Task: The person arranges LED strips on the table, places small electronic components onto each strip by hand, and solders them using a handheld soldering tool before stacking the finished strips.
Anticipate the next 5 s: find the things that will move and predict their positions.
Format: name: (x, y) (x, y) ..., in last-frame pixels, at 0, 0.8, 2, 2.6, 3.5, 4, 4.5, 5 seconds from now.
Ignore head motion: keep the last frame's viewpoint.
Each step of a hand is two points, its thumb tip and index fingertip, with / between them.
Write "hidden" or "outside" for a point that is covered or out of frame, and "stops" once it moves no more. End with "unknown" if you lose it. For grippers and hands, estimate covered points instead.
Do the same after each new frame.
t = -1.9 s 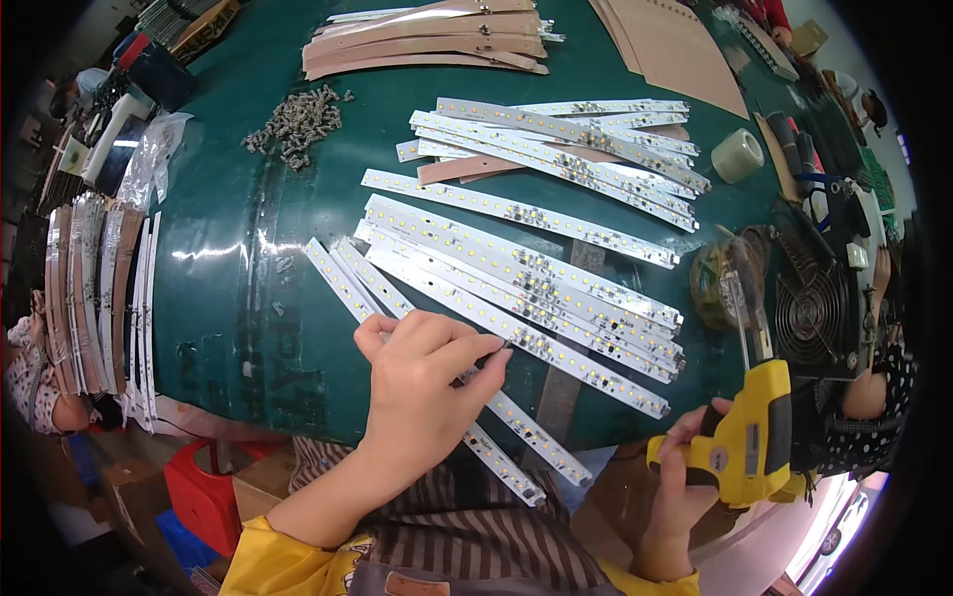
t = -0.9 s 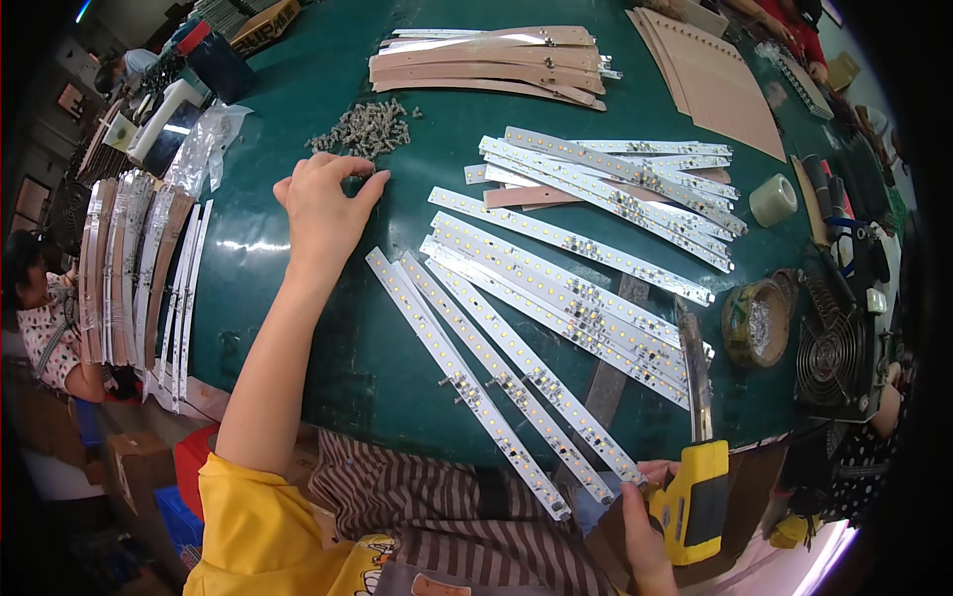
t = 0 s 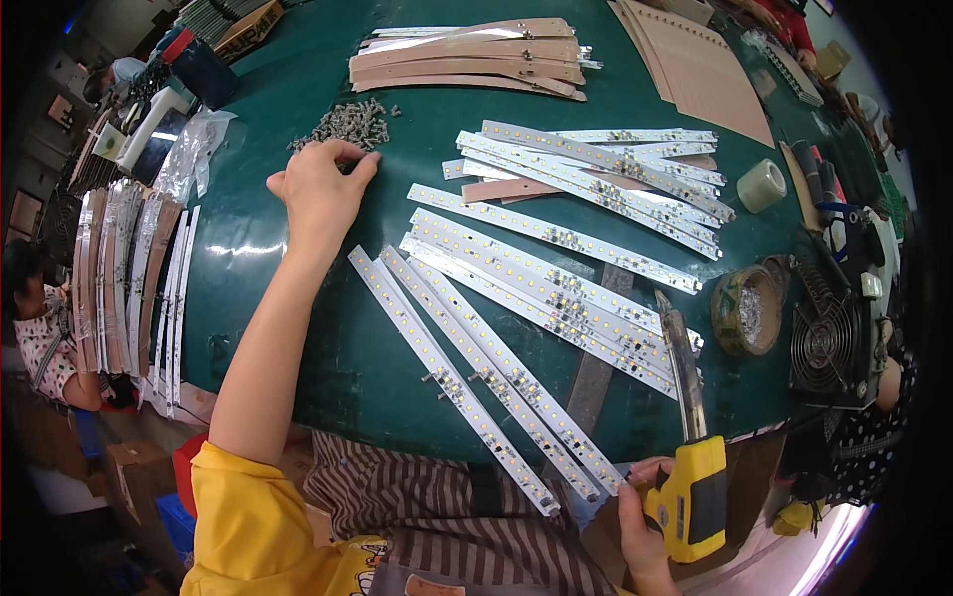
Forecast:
yellow soldering gun: (697, 466) (702, 461) (695, 463) (659, 445) (753, 415) (741, 397) (728, 434) (710, 446)
white LED strip: (514, 371) (523, 386) (534, 396) stops
white LED strip: (557, 325) (557, 325) (557, 325) (557, 325) (557, 325) (552, 325) (532, 345) (545, 374)
small gray electronic component: hidden hidden hidden hidden hidden hidden (360, 154) (383, 173)
left hand: (370, 161)/(358, 161) (533, 346)/(534, 330) (527, 345)/(540, 332) (524, 346)/(526, 274) (525, 348)/(526, 277) (443, 285)/(437, 259) (359, 159)/(350, 159) (384, 186)/(379, 179)
right hand: (619, 491)/(651, 464) (637, 487)/(668, 455) (637, 490)/(657, 458) (623, 490)/(631, 462) (692, 452)/(713, 411) (712, 440)/(715, 400) (693, 476)/(693, 431) (673, 490)/(677, 442)

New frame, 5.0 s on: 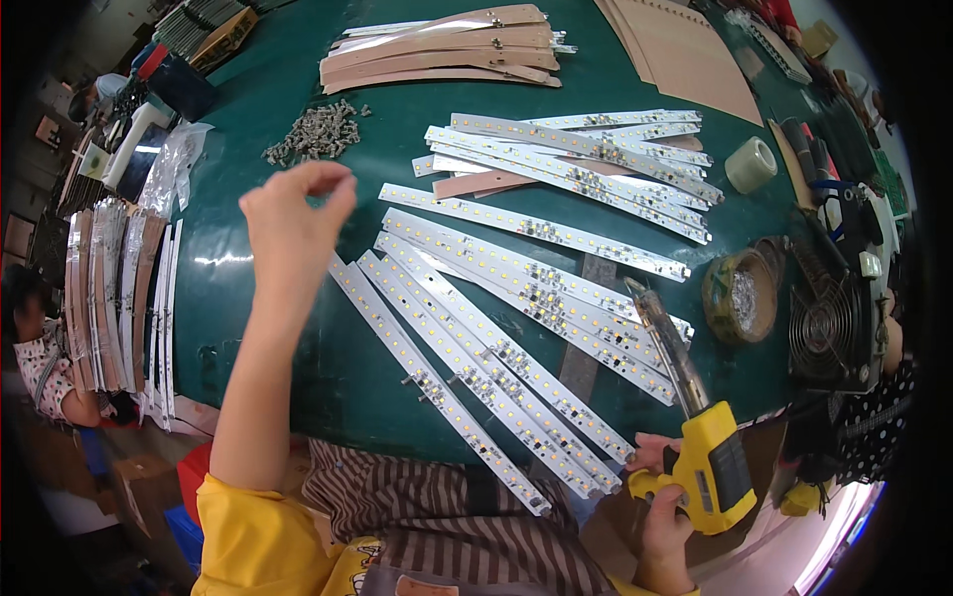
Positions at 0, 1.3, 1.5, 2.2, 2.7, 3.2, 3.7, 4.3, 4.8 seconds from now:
yellow soldering gun: (707, 440) (712, 435) (698, 437) (664, 427) (668, 427) (681, 410) (689, 421) (710, 371) (707, 417)
white LED strip: (539, 311) (539, 311) (539, 311) (539, 311) (539, 311) (539, 311) (539, 311) (540, 307) (522, 323)
small gray electronic component: (353, 174) (524, 309) (526, 310) (527, 317) (532, 315) (534, 315) (536, 316) (537, 317) (515, 327)
left hand: (354, 187)/(349, 180) (509, 337)/(531, 322) (511, 341)/(523, 323) (516, 336)/(508, 318) (518, 335)/(509, 319) (517, 333)/(507, 325) (520, 333)/(506, 325) (519, 333)/(506, 321) (315, 184)/(308, 177)
right hand: (670, 488)/(673, 435) (674, 480)/(670, 435) (653, 481)/(657, 454) (632, 474)/(642, 445) (635, 479)/(643, 449) (646, 460)/(661, 425) (654, 468)/(665, 434) (668, 408)/(705, 388) (645, 455)/(690, 429)

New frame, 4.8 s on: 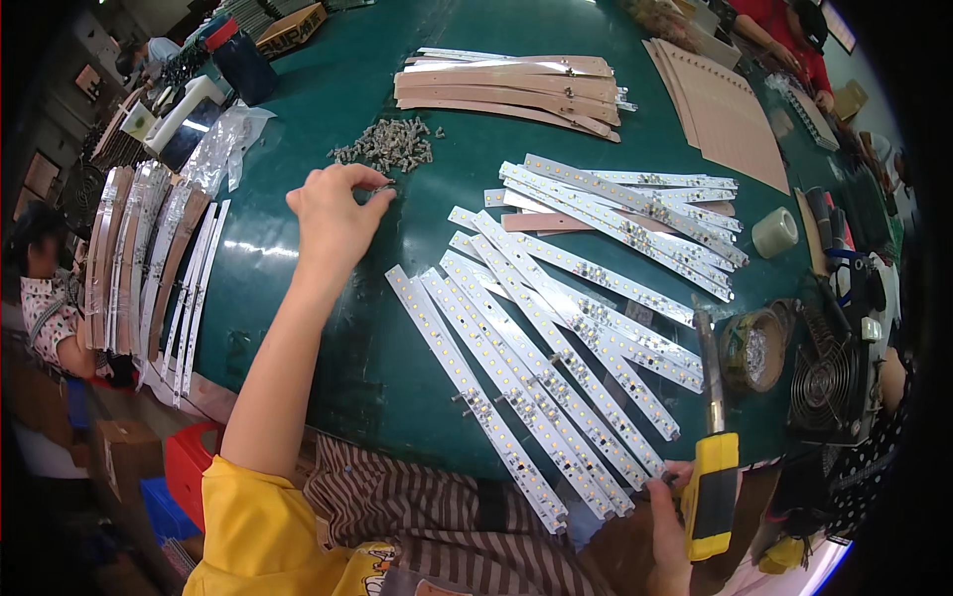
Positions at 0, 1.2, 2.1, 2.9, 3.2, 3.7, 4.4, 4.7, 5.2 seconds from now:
yellow soldering gun: (713, 459) (684, 489) (675, 441) (669, 447) (703, 450) (684, 449) (679, 446) (681, 445) (687, 437)
white LED strip: (564, 355) (559, 373) (570, 382) stops
small gray electronic component: (392, 185) (574, 319) (570, 331) stops
left hand: (390, 193)/(384, 184) (561, 330)/(560, 319) (555, 348)/(558, 333) stops
right hand: (653, 490)/(698, 468) (611, 512)/(659, 487) (658, 464)/(691, 443) (652, 473)/(687, 454) (667, 479)/(691, 459) (649, 489)/(664, 467) (651, 482)/(668, 459) (650, 485)/(666, 466) (655, 478)/(667, 456)

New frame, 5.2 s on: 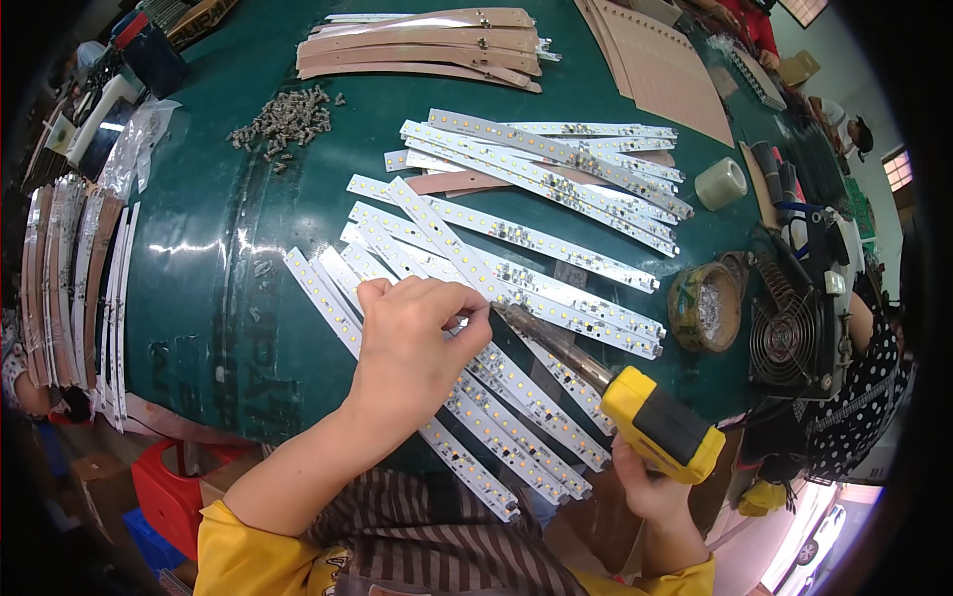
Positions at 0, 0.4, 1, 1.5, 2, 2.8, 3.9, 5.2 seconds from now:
yellow soldering gun: (637, 404) (652, 407) (671, 405) (631, 400) (614, 385) (636, 430) (656, 431) (722, 388)
white LED strip: (433, 432) (433, 432) (433, 432) (433, 432) (424, 424) (392, 390) (232, 413) hidden
white LED strip: (462, 407) (462, 407) (462, 407) (444, 404) (447, 428) hidden hidden hidden
white LED strip: (484, 368) (484, 368) (484, 368) (473, 378) (478, 403) hidden hidden hidden
white LED strip: (493, 358) (493, 358) (493, 358) (480, 368) (487, 399) hidden hidden hidden
white LED strip: (502, 297) (502, 297) (513, 309) (513, 303) (508, 300) (471, 347) hidden hidden
left hand: (479, 323)/(477, 309) (476, 322)/(477, 309) (481, 325)/(481, 308) (462, 355)/(462, 336) (457, 378)/(447, 368) (339, 385)/(331, 396) (326, 538)/(345, 509) (243, 168)/(236, 154)
right hand: (608, 450)/(618, 426) (620, 450)/(630, 417) (608, 441)/(654, 418) (602, 436)/(639, 410) (588, 432)/(627, 402) (569, 475)/(606, 458) (570, 497)/(612, 447) (664, 453)/(687, 388)

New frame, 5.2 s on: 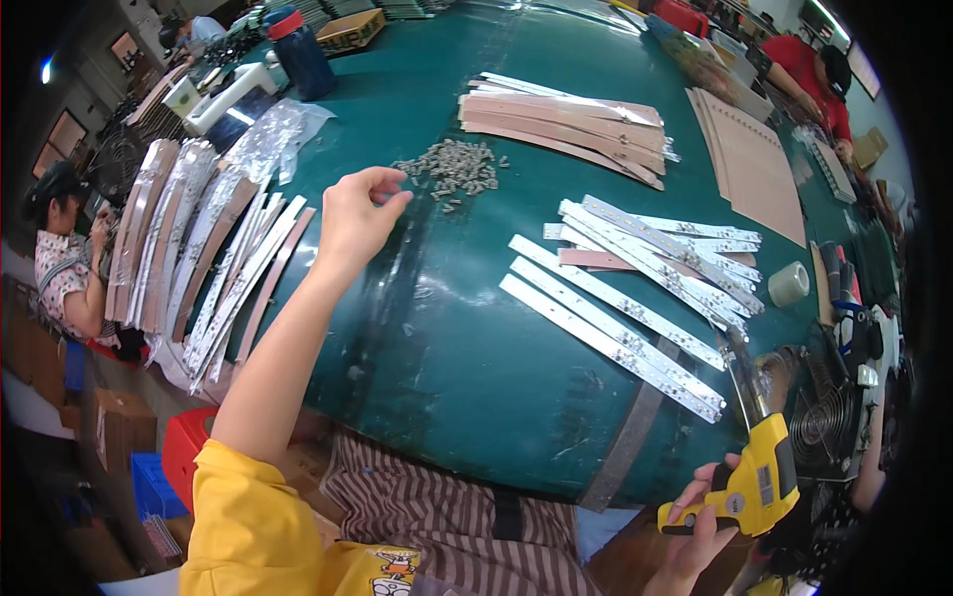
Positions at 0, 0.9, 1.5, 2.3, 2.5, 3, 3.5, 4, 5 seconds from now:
yellow soldering gun: (761, 454) (762, 461) (696, 492) (676, 493) (675, 489) (679, 489) (696, 489) (739, 467) (768, 432)
small gray electronic component: hidden (446, 221) (586, 374) (587, 374) (591, 376) (593, 373) (595, 375) (596, 375) (593, 382)
left hand: (405, 198)/(398, 182) (444, 227)/(443, 219) (593, 375)/(592, 360) (592, 377)/(589, 366) (588, 375)/(589, 366) (592, 373)/(593, 365) (595, 376)/(593, 366) (595, 377)/(592, 366) (437, 219)/(434, 207)
right hand: (708, 500)/(734, 454) (707, 497)/(731, 459) (663, 520)/(655, 495) (655, 507)/(665, 492) (651, 506)/(660, 493) (659, 513)/(664, 506) (672, 517)/(666, 502) (718, 501)/(701, 476) (768, 474)/(746, 434)

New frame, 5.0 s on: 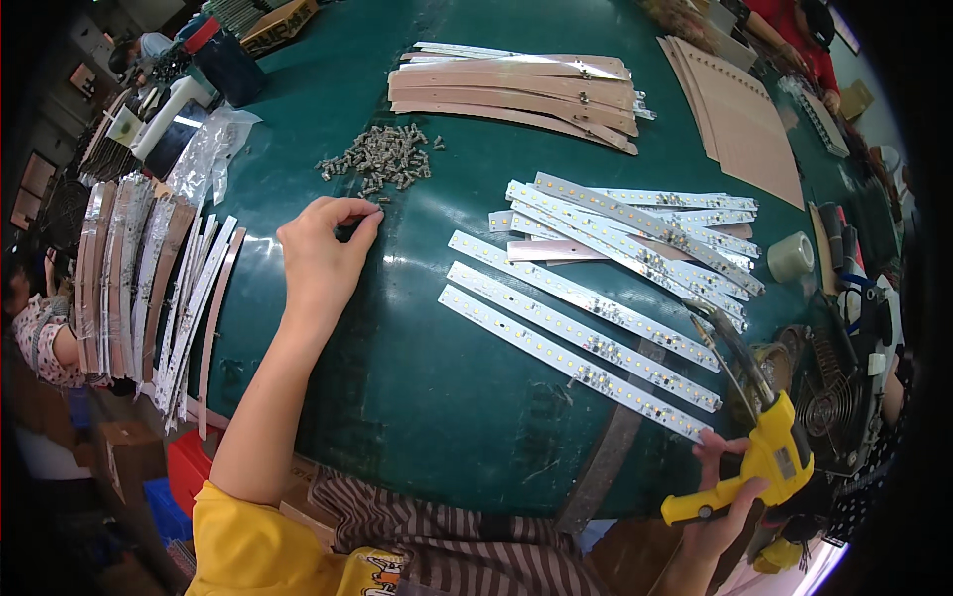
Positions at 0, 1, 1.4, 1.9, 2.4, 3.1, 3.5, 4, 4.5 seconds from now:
yellow soldering gun: (770, 435) (751, 483) (738, 480) (710, 466) (686, 459) (714, 450) (702, 450) (767, 430) (774, 405)
white LED strip: (587, 374) (566, 402) stops
small gray electronic component: (381, 209) (573, 349) (581, 349) (583, 352) stops
left hand: (373, 220)/(368, 207) (564, 364)/(562, 346) (569, 360)/(572, 346) (572, 361)/(571, 354) (567, 362)/(569, 359) (569, 364)/(567, 362) (569, 365)/(568, 363) (561, 372)/(560, 363) (434, 236)/(429, 210)
right hand: (769, 483)/(745, 435) (735, 528)/(715, 484) (727, 522)/(708, 479) (693, 507)/(701, 464) (673, 504)/(687, 466) (713, 494)/(698, 458) (690, 495)/(688, 464) (757, 478)/(731, 443) (774, 445)/(743, 419)

